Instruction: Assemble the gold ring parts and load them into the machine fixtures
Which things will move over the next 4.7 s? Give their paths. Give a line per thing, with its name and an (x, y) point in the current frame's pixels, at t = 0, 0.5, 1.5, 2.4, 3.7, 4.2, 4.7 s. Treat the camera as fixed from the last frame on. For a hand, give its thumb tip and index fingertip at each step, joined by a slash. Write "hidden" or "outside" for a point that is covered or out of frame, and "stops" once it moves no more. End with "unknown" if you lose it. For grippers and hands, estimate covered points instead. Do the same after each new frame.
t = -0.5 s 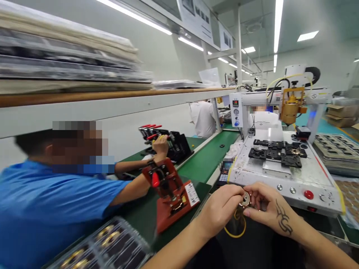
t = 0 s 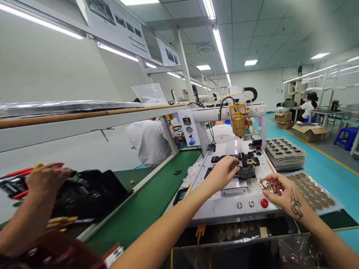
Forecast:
gold ring part: (265, 184) (297, 174) (249, 160) (243, 157) stops
gold ring part: (251, 161) (241, 163) (211, 166) (256, 245) (252, 254) (251, 242) (235, 256)
small round tan disc: hidden hidden hidden hidden hidden (270, 238) (251, 253)
left hand: (239, 169)/(240, 165) (253, 159)/(250, 158) (216, 172)/(215, 165) (258, 257)/(260, 243) (252, 265)/(257, 248) (252, 252)/(253, 237) (230, 250)/(236, 244)
right hand: (263, 191)/(264, 182) (292, 180)/(293, 173) (247, 161)/(248, 160) (281, 219)/(280, 219) (272, 265)/(263, 265) (268, 237)/(267, 230) (251, 245)/(256, 253)

